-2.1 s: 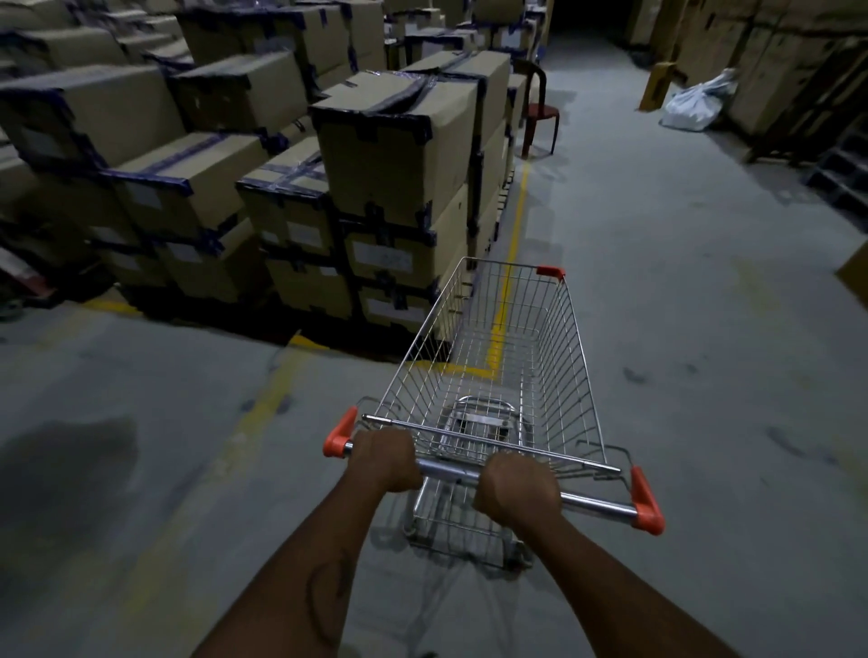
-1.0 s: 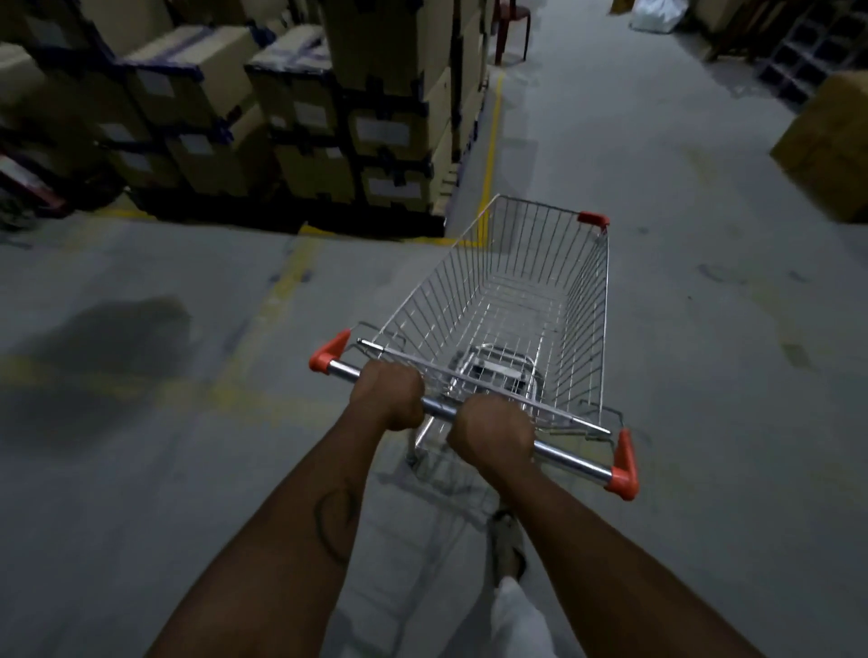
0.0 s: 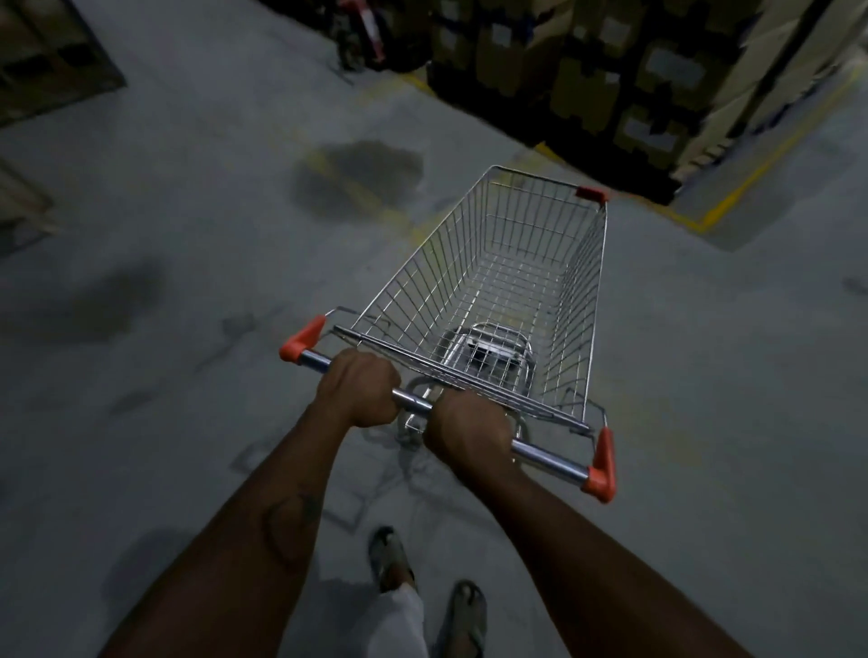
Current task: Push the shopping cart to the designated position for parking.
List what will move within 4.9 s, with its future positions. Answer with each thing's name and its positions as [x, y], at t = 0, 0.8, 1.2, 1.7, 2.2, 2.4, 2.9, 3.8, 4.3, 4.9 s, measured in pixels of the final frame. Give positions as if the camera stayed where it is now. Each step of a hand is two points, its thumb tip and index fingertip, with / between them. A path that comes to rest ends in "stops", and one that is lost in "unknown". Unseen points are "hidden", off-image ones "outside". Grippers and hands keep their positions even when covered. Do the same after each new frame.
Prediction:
wire shopping cart with red corners: [505, 298] [220, 407] [23, 480] outside outside outside outside outside outside outside
left hand: [389, 407]/[376, 402] [181, 624]/[173, 611] outside outside outside outside outside outside outside outside
right hand: [438, 420]/[442, 412] [251, 593]/[272, 566] [134, 607]/[163, 574] outside outside outside outside outside outside outside

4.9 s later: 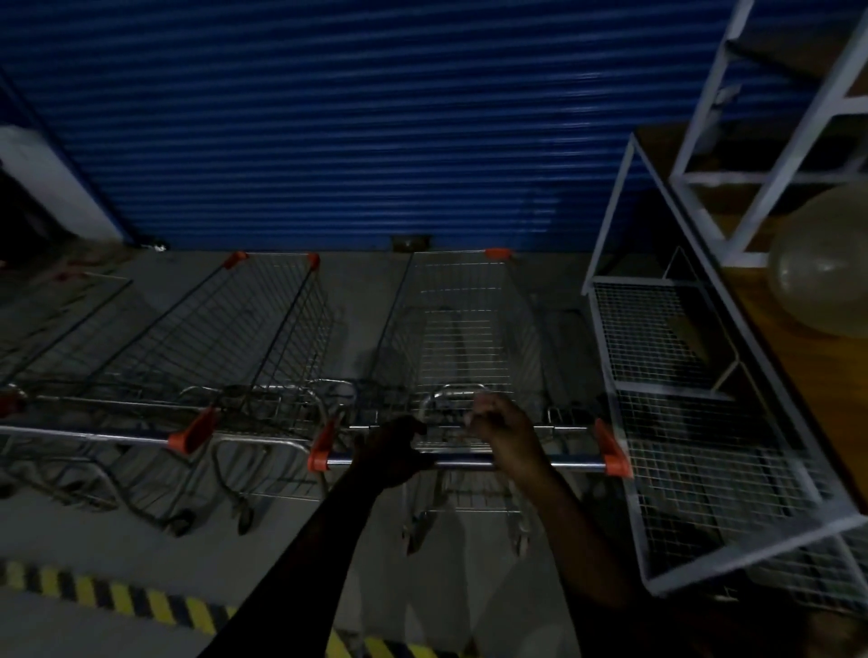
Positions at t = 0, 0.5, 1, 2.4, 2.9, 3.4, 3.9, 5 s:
wire shopping cart with red corners: [458, 353] [455, 373] [455, 373] hidden hidden hidden hidden hidden
left hand: [431, 462]/[423, 438] [338, 327]/[338, 294] outside outside unknown
right hand: [464, 427]/[468, 407] [449, 325]/[453, 290] [114, 354]/[131, 302] outside unknown

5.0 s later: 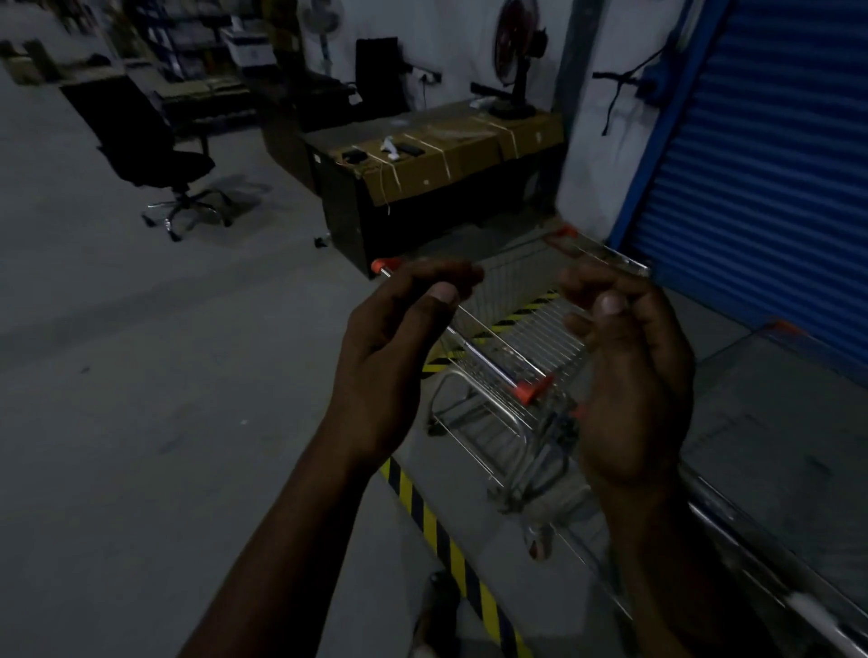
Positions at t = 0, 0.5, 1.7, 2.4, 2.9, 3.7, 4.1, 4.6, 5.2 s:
wire shopping cart with red corners: [522, 319] [522, 319] [543, 300] [543, 301] [537, 297] [532, 289] stops
wire shopping cart with taped handle: [773, 461] [773, 461] [773, 461] [773, 461] [773, 461] [773, 461] [773, 461] [773, 461] [753, 451]
left hand: [441, 293]/[465, 275] [442, 217]/[453, 229] [427, 299]/[424, 289] [426, 283]/[414, 293] [446, 312]/[458, 304] [598, 208]/[617, 174] [721, 259]/[752, 197] [796, 483]/[798, 501] [645, 440]/[628, 436]
right hand: [610, 304]/[583, 279] [459, 269]/[456, 272] [488, 334]/[497, 342] [489, 344]/[495, 351] [516, 343]/[528, 341] [726, 283]/[800, 259] outside outside/[860, 530] [713, 541]/[706, 565]

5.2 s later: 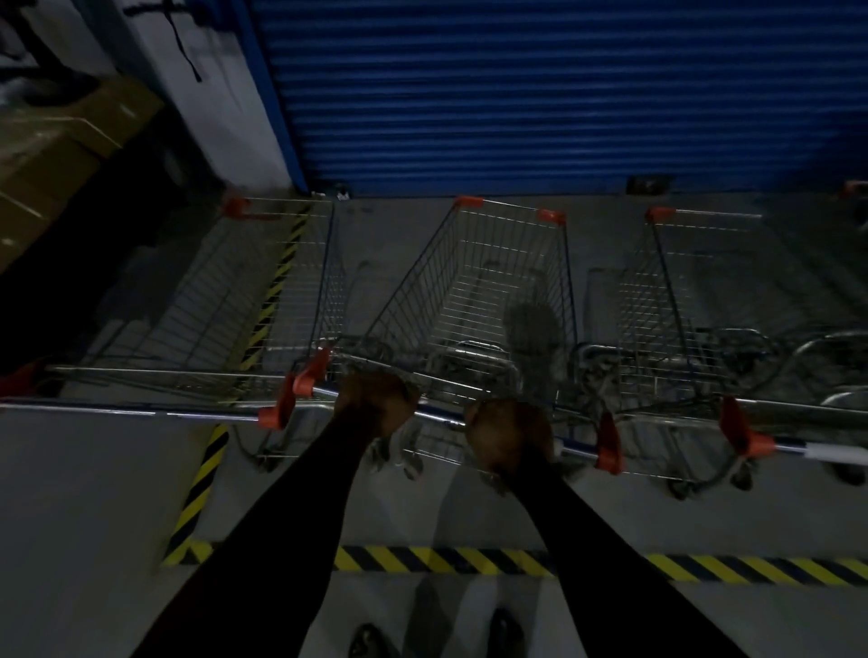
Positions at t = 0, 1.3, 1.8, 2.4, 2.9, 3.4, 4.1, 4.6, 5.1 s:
wire shopping cart with taped handle: [481, 312] [463, 305] [467, 299] [458, 300] stops
wire shopping cart with taped handle: [739, 312] [739, 312] [739, 312] [739, 312] [739, 312] [739, 312] [739, 312] [725, 324] [720, 324]
left hand: [407, 393]/[396, 395] [409, 399]/[398, 406] [434, 384]/[425, 397] [543, 315]/[516, 249] [812, 610]/[687, 387] outside outside outside [764, 424]/[751, 417]
right hand: [493, 431]/[501, 447] [446, 390]/[458, 402] [463, 380]/[467, 394] [691, 306]/[670, 243] outside outside outside outside [862, 446]/[859, 474]

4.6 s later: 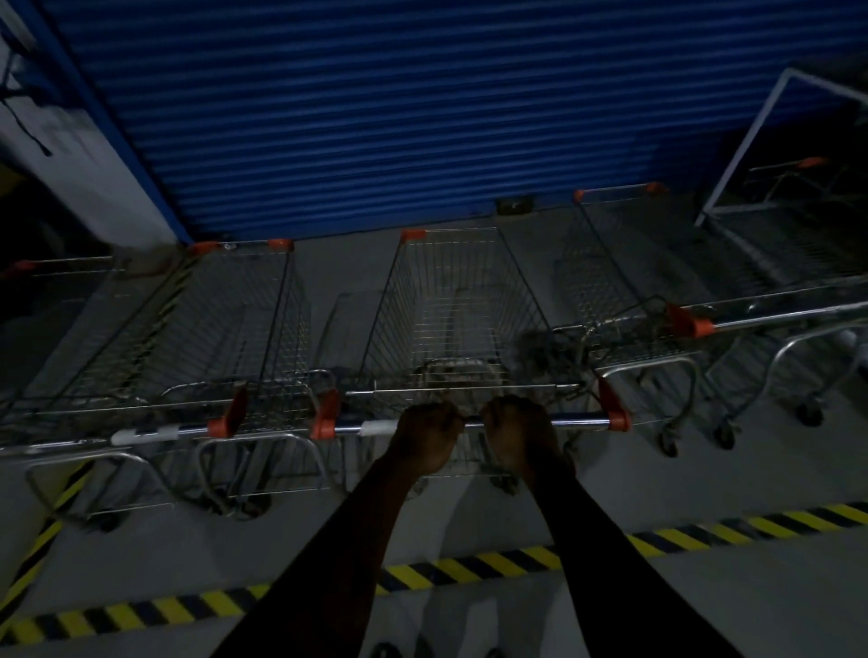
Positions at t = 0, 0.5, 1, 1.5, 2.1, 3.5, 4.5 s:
wire shopping cart with taped handle: [454, 326] [445, 326] [426, 329] [412, 319] stops
left hand: [459, 424]/[463, 435] [355, 410]/[344, 406] [366, 447]/[353, 456] [335, 428]/[331, 427] [343, 446]/[337, 436] [769, 264]/[653, 185] outside
right hand: [488, 407]/[494, 428] [414, 418]/[431, 443] [430, 416]/[451, 427] [409, 396]/[427, 409] [412, 403]/[425, 403] [845, 245]/[815, 168] outside

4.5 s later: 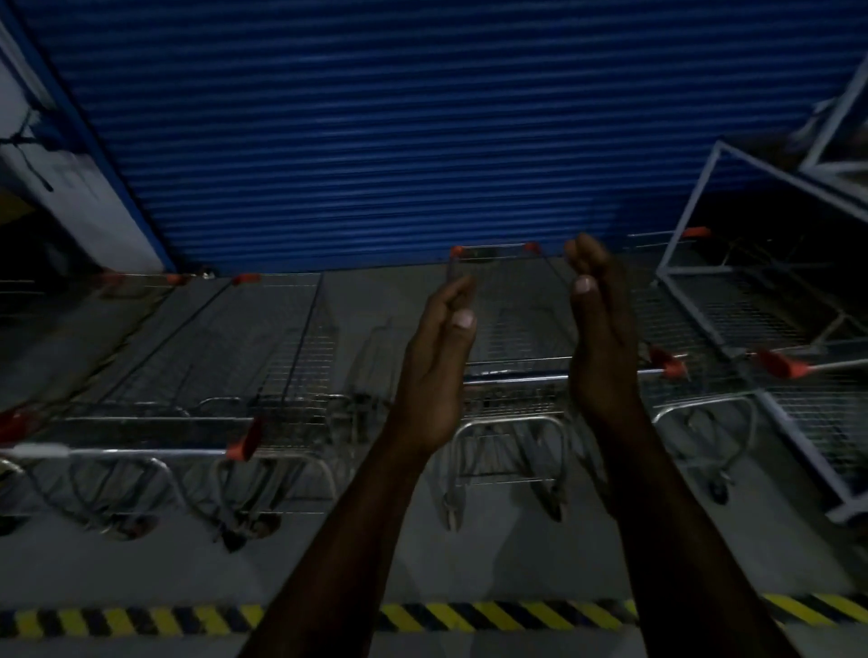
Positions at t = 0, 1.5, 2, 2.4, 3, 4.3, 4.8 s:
wire shopping cart with red corners: [515, 319] [501, 342] [439, 345] [426, 348] stops
left hand: [477, 311]/[482, 282] [428, 401]/[420, 391] [401, 430]/[388, 421] [388, 435]/[375, 427] [375, 332]/[382, 321] outside outside
right hand: [585, 282]/[586, 247] [488, 401]/[496, 415] [458, 410]/[467, 412] [441, 406]/[460, 421] [436, 353]/[440, 343] outside outside

